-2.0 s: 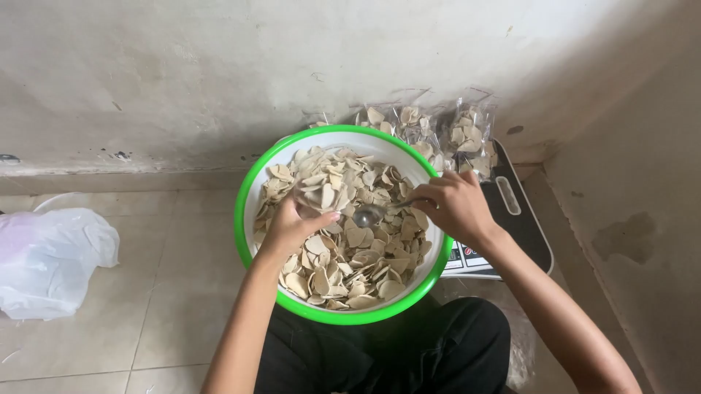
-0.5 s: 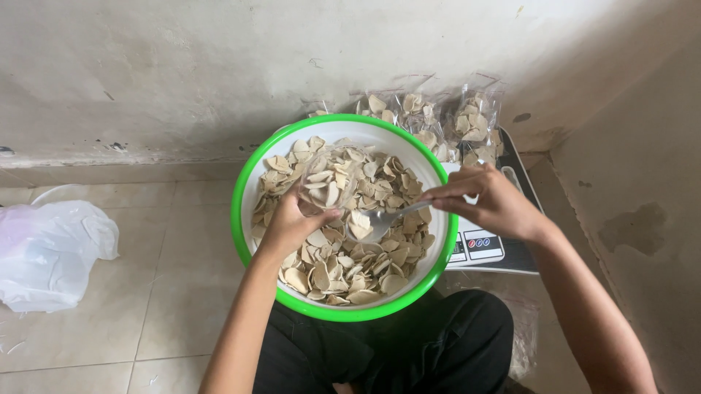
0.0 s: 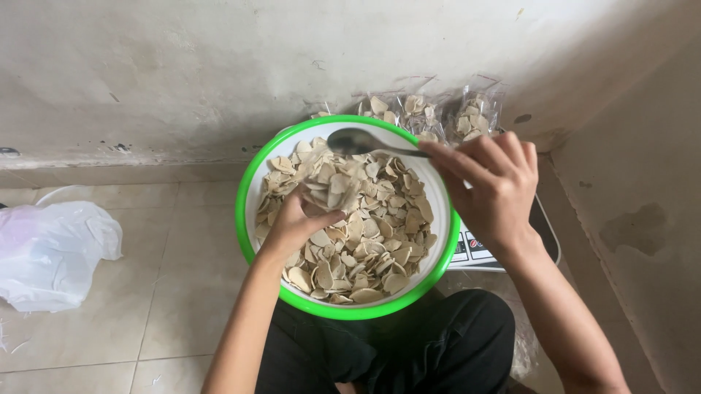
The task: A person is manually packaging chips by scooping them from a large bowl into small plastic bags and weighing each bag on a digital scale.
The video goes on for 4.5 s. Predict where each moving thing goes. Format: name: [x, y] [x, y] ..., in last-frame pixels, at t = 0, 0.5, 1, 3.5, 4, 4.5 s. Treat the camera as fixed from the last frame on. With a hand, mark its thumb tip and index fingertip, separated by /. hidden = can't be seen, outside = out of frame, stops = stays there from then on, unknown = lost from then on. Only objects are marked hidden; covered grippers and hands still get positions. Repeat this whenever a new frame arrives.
metal spoon: [378, 147] [372, 238] [385, 237] stops
small clear plastic bag: [331, 184] [340, 194] [357, 201] [475, 194] [474, 195] [512, 200]
left hand: [350, 218]/[335, 184] [350, 228]/[342, 186] [360, 236]/[356, 190] unknown
right hand: [434, 154]/[428, 147] [396, 237]/[394, 231] [380, 197]/[384, 194] [530, 266]/[525, 263] [501, 199]/[500, 207] [559, 197]/[553, 198]

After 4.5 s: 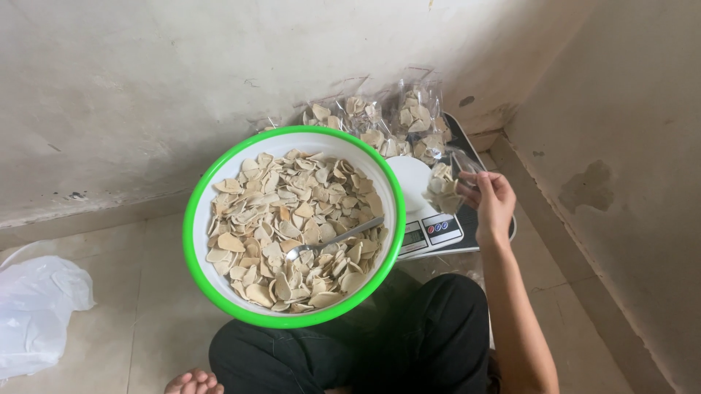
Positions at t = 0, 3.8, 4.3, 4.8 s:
small clear plastic bag: [448, 185] [384, 121] stops
right hand: [485, 175]/[480, 177] [435, 287]/[430, 273] [455, 314]/[454, 308] [467, 253]/[462, 255]

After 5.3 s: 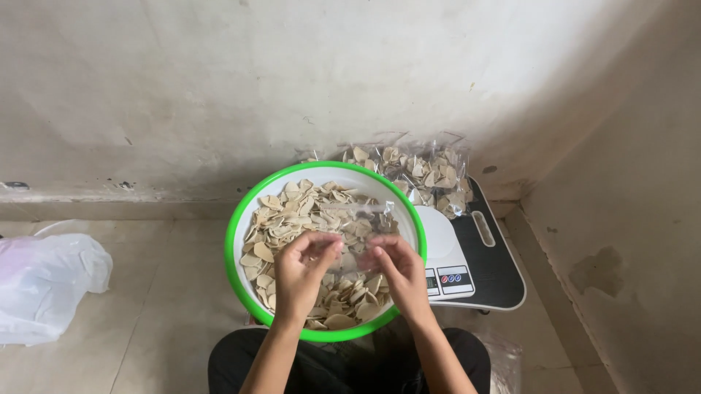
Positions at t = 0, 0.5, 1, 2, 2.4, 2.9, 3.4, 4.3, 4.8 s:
small clear plastic bag: [356, 233] [353, 230] [350, 275] [350, 265] [350, 283] [358, 236] [348, 246] [340, 228] [321, 218]
left hand: [344, 248]/[341, 240] [349, 248]/[338, 248] [340, 241]/[355, 247] [351, 272]/[360, 261] [351, 262]/[360, 268] [340, 242]/[351, 230] [321, 238]/[339, 236] [318, 204]/[323, 216] [291, 196]/[312, 213]
right hand: [377, 251]/[372, 242] [367, 235]/[380, 205] [399, 272]/[368, 264] [346, 276]/[354, 253] [356, 280]/[359, 272] [363, 255]/[365, 246] [360, 261]/[353, 248] [354, 242]/[356, 214] [369, 266]/[371, 263]

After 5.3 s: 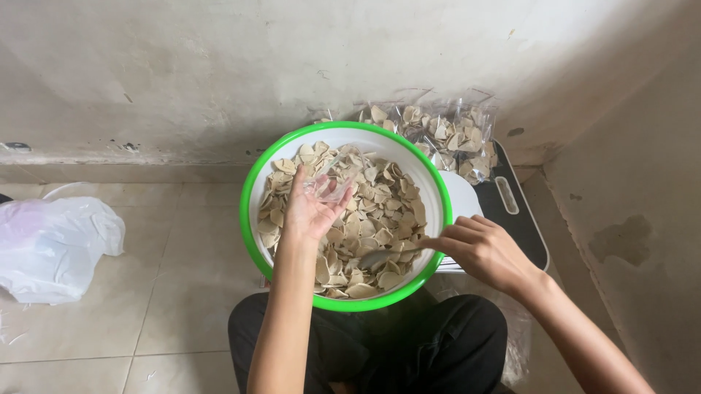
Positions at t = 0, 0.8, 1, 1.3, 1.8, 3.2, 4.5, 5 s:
metal spoon: [399, 253] [410, 221] [387, 271] [374, 233] [423, 183] [372, 233] [405, 131] [404, 217]
small clear plastic bag: [331, 185] [330, 180] [330, 181] [330, 181] [328, 180] [330, 178] [332, 173] [349, 166]
left hand: [299, 160]/[322, 175] [296, 165]/[320, 178] [297, 163]/[320, 177] [297, 163]/[321, 176] [296, 164]/[318, 176] [299, 163]/[320, 178] [307, 167]/[333, 178] [325, 161]/[345, 172]
right hand: [435, 241]/[425, 243] [429, 232]/[420, 227] [412, 268]/[402, 264] [401, 240]/[391, 234] [444, 200]/[433, 190] [383, 233]/[403, 236] [431, 125]/[454, 138] [402, 218]/[413, 216]

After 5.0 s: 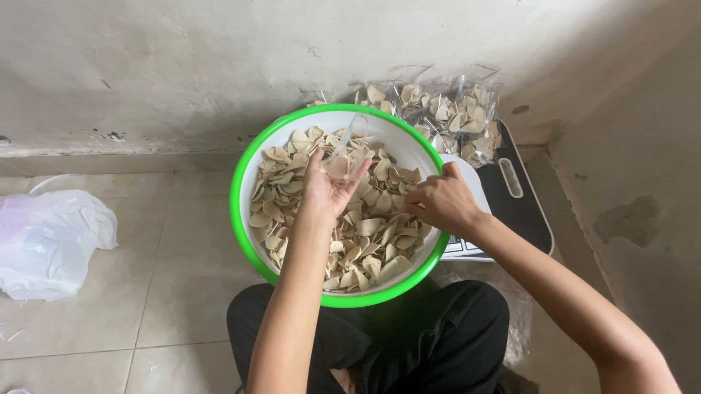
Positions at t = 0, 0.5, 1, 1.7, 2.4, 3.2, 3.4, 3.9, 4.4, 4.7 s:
metal spoon: [405, 209] [383, 223] [402, 190] [381, 126] [393, 166] [371, 231] [372, 231] [381, 138] [424, 116] [409, 157]
left hand: [319, 150]/[342, 160] [318, 150]/[339, 162] [318, 151]/[343, 162] [313, 149]/[339, 156] [305, 151]/[332, 156] [304, 147]/[331, 153] [305, 149]/[332, 156] [304, 148]/[333, 155] [301, 148]/[332, 147] [300, 151]/[331, 150]
right hand: [403, 209]/[415, 206] [384, 221]/[391, 219] [422, 177]/[424, 180] [394, 114]/[429, 131] [404, 168]/[402, 170] [392, 225]/[381, 223] [400, 217]/[390, 219] [413, 141]/[412, 139] [452, 116]/[444, 120] [425, 152]/[420, 155]

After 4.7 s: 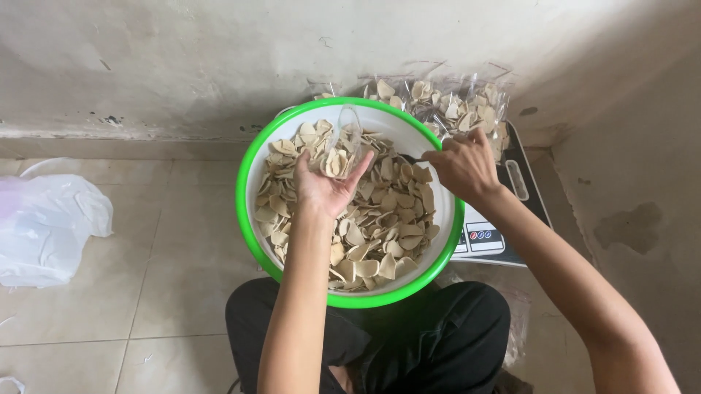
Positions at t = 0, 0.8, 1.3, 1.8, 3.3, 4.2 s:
metal spoon: [418, 160] [392, 206] [405, 182] [398, 129] [403, 215] [438, 122]
right hand: [436, 156]/[430, 158] [405, 208]/[398, 203] [444, 180]/[431, 177] [427, 132]/[422, 130] [429, 201]/[413, 202] [467, 108]/[465, 115]

